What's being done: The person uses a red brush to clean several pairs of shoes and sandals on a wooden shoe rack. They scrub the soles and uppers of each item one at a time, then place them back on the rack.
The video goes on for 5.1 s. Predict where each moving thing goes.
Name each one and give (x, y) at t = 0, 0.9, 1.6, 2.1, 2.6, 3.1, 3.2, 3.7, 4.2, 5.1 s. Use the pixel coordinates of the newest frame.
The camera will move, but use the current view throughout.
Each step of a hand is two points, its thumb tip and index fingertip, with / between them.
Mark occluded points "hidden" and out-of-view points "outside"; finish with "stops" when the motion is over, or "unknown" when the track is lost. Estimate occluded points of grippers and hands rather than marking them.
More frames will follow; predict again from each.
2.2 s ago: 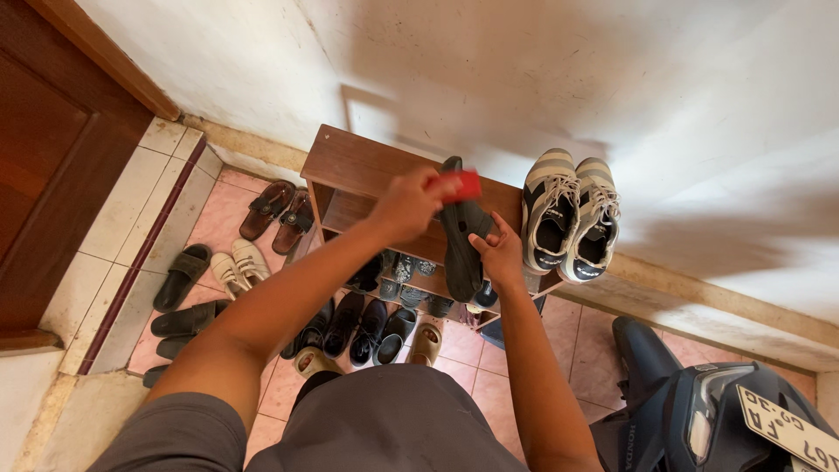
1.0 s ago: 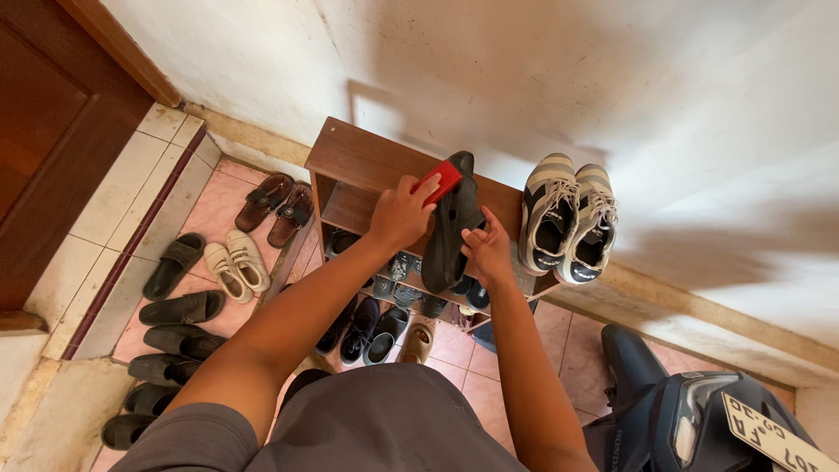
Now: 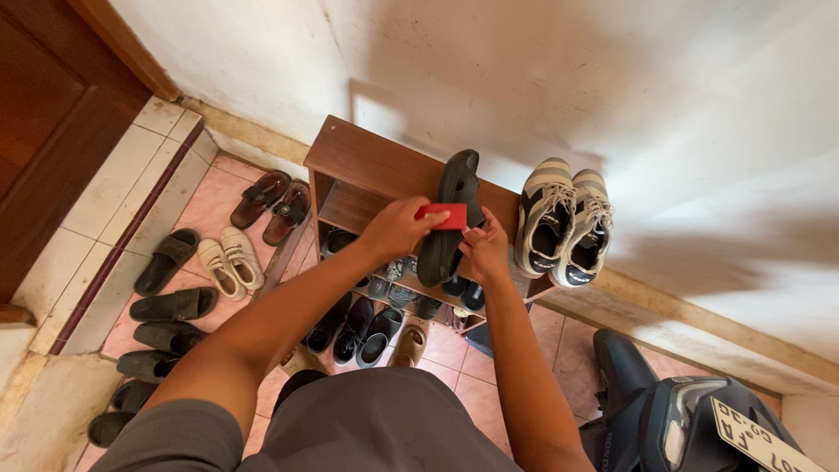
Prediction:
red shoe brush: (443, 216) (414, 256) (456, 179) (438, 222) (440, 201) (383, 240) (382, 231) (417, 181) (405, 186) (427, 197)
black rubber clog: (451, 218) (452, 214) (448, 217) (447, 210) (447, 216) (465, 172) (449, 179) (441, 193) (438, 196) (447, 205)
left hand: (429, 233)/(447, 215) (402, 274)/(413, 253) (441, 202)/(454, 177) (423, 241)/(438, 223) (429, 222)/(440, 197) (377, 260)/(379, 235) (377, 252)/(378, 228) (410, 201)/(411, 176) (398, 207)/(402, 184) (410, 214)/(430, 193)
right hand: (466, 229)/(482, 209) (466, 225)/(480, 208) (462, 225)/(477, 208) (463, 229)/(476, 209) (461, 223)/(476, 205) (463, 195)/(469, 163) (452, 195)/(454, 167) (468, 183)/(462, 183) (468, 194)/(461, 193) (457, 233)/(470, 225)

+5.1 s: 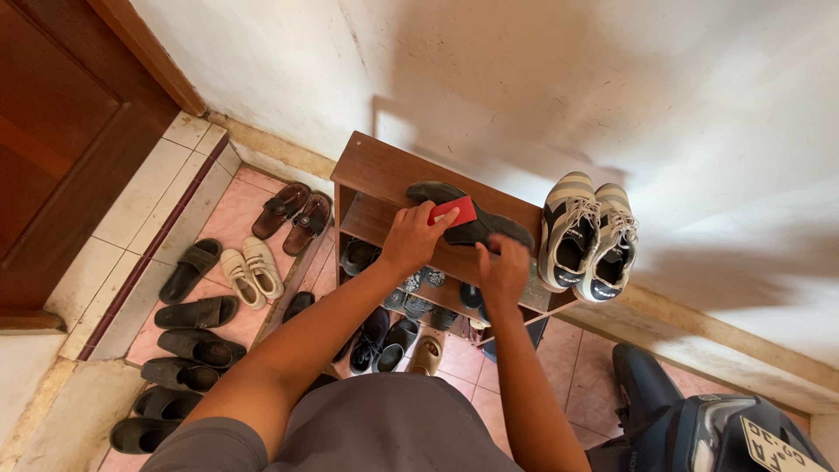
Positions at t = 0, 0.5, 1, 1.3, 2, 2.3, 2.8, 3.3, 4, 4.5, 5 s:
red shoe brush: (451, 212) (393, 188) (408, 192) (460, 213) (422, 190) (454, 202) (378, 179) (428, 192) (477, 228) (400, 180) (415, 198)
black rubber clog: (469, 220) (463, 217) (463, 221) (456, 219) (459, 214) (458, 217) (453, 210) (460, 216) (454, 209) (457, 215) (465, 211)
left hand: (433, 229)/(454, 208) (395, 205)/(392, 181) (404, 213)/(401, 184) (445, 228)/(453, 204) (416, 213)/(420, 184) (445, 205)/(434, 199) (380, 200)/(370, 178) (423, 216)/(426, 188) (461, 240)/(471, 223) (406, 200)/(390, 179) (415, 218)/(401, 185)
right hand: (479, 248)/(492, 241) (488, 251)/(495, 220) (489, 253)/(499, 222) (488, 251)/(491, 224) (493, 244)/(494, 219) (489, 251)/(490, 221) (488, 251)/(489, 221) (486, 249)/(502, 213) (487, 251)/(504, 214) (487, 249)/(499, 218) (516, 225)/(506, 212)

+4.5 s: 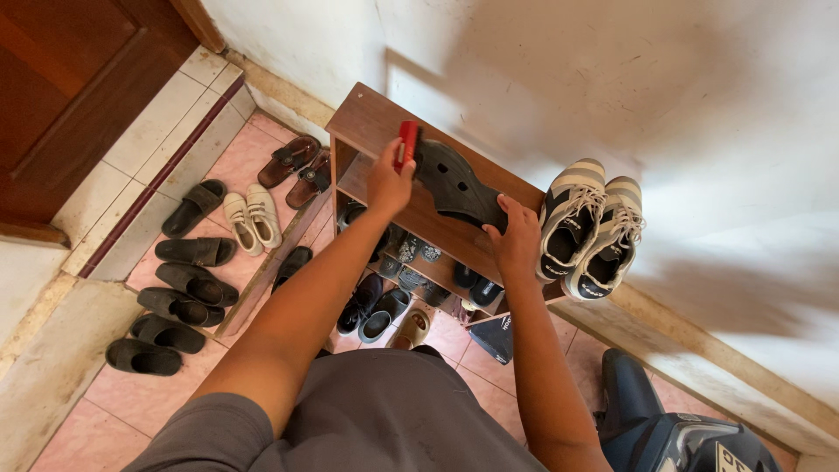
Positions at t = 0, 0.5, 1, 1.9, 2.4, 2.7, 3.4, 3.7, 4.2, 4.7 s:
red shoe brush: (408, 144) (418, 164) (442, 195) (382, 153) (293, 156) (257, 180) (313, 207) (336, 200) (338, 192) (296, 183)
black rubber clog: (460, 187) (469, 184) (471, 217) (436, 216) (375, 204) (344, 228) (360, 245) (384, 228) (394, 224) (371, 223)
left hand: (410, 166)/(398, 142) (416, 184)/(407, 148) (438, 214)/(436, 186) (375, 170)/(388, 155) (286, 172)/(289, 149) (255, 200)/(261, 181) (294, 214)/(304, 194) (320, 210)/(328, 190) (333, 215)/(337, 192) (306, 213)/(304, 182)
right hand: (485, 228)/(502, 197) (519, 206)/(510, 191) (489, 171)/(491, 165) (446, 210)/(447, 198) (381, 208)/(383, 193) (354, 235)/(358, 219) (361, 275)/(362, 263) (388, 255)/(389, 241) (404, 229)/(400, 215) (377, 227)/(377, 212)

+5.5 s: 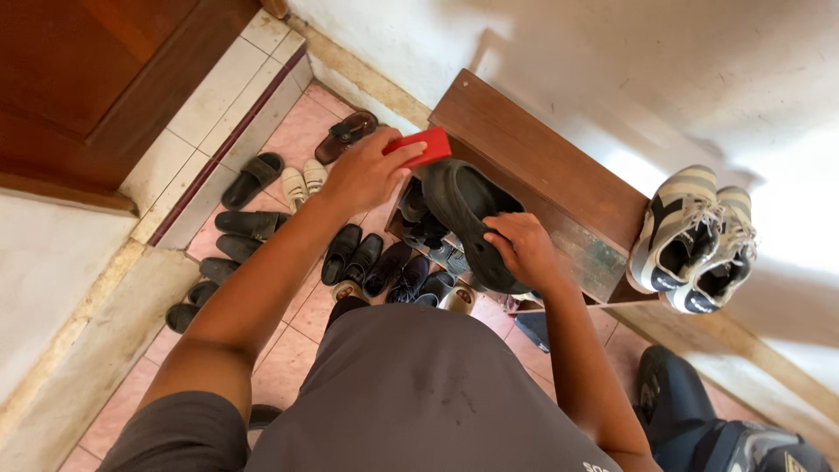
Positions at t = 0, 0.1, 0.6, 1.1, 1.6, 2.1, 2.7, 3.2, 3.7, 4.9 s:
red shoe brush: (418, 149) (430, 168) (436, 196) (446, 223) (423, 208) (416, 181) (469, 209) (464, 211) (490, 210) (451, 168)
black rubber clog: (475, 223) (472, 214) (472, 221) (472, 239) (477, 231) (474, 221) (567, 168) (560, 162) (529, 158) (482, 192)
left hand: (411, 177)/(424, 149) (411, 184)/(429, 155) (420, 219)/(431, 188) (437, 245)/(444, 219) (422, 233)/(430, 215) (409, 203)/(408, 182) (456, 230)/(467, 205) (453, 232)/(459, 206) (478, 231)/(488, 206) (436, 185)/(455, 164)
right hand: (488, 236)/(486, 224) (486, 236)/(485, 223) (491, 231)/(490, 217) (486, 245)/(486, 231) (491, 243)/(486, 230) (482, 248)/(484, 233) (581, 202)/(573, 192) (528, 159)/(555, 156) (535, 182)/(546, 176) (506, 208)/(499, 194)

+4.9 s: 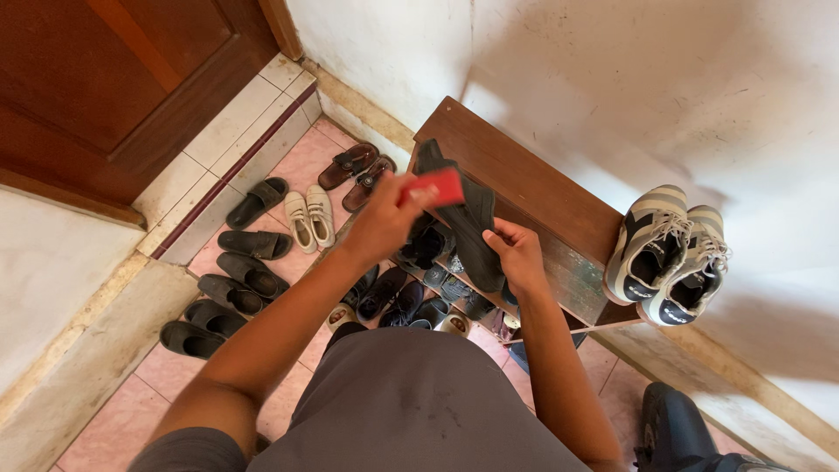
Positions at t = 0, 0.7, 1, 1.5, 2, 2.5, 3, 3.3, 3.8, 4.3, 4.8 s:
red shoe brush: (431, 190) (443, 182) (445, 193) (438, 185) (435, 172) (439, 196) (466, 235) (472, 243) (455, 229) (438, 232) (482, 244)
black rubber clog: (464, 218) (467, 217) (468, 219) (468, 212) (463, 216) (461, 218) (469, 202) (477, 198) (538, 190) (534, 194) (515, 210)
left hand: (417, 205)/(434, 187) (431, 193)/(430, 171) (425, 202)/(439, 184) (420, 191)/(425, 171) (426, 202)/(428, 175) (431, 221)/(436, 193) (444, 244)/(464, 224) (453, 257)/(471, 239) (440, 250)/(452, 224) (427, 250)/(435, 227) (464, 258)/(479, 235)
right hand: (486, 233)/(479, 220) (485, 236)/(479, 221) (489, 233)/(482, 220) (492, 234)/(486, 219) (487, 239)/(485, 224) (482, 238)/(480, 223) (496, 226)/(489, 211) (500, 225)/(499, 212) (534, 207)/(536, 203) (547, 257)/(547, 242) (512, 244)/(515, 230)

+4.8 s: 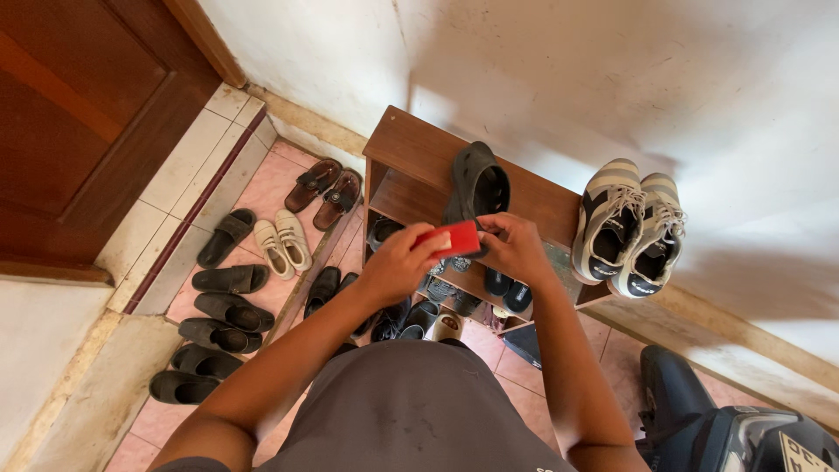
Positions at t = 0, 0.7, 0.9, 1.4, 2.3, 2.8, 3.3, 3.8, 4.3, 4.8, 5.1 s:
red shoe brush: (447, 241) (418, 205) (444, 237) (433, 242) (428, 241) (410, 190) (396, 165) (469, 221) (476, 187) (423, 249) (477, 173)
black rubber clog: (475, 201) (463, 228) (462, 199) (496, 179) (460, 209) (451, 228) (476, 220) (470, 202) (474, 213) (494, 199) (471, 213)
left hand: (433, 259)/(442, 234) (414, 234)/(419, 206) (427, 257)/(434, 230) (423, 262)/(428, 237) (419, 263)/(424, 237) (396, 214)/(405, 184) (394, 196)/(385, 157) (446, 242)/(462, 215) (466, 212)/(468, 180) (422, 270)/(425, 245) (462, 195)/(475, 167)
right hand: (479, 235)/(479, 220) (501, 273)/(493, 258) (490, 259)/(490, 241) (463, 230)/(462, 219) (467, 216)/(468, 203) (471, 243)/(471, 230) (525, 211)/(509, 198) (506, 198)/(492, 189) (494, 198)/(486, 189) (510, 195)/(504, 183) (483, 212)/(479, 198)

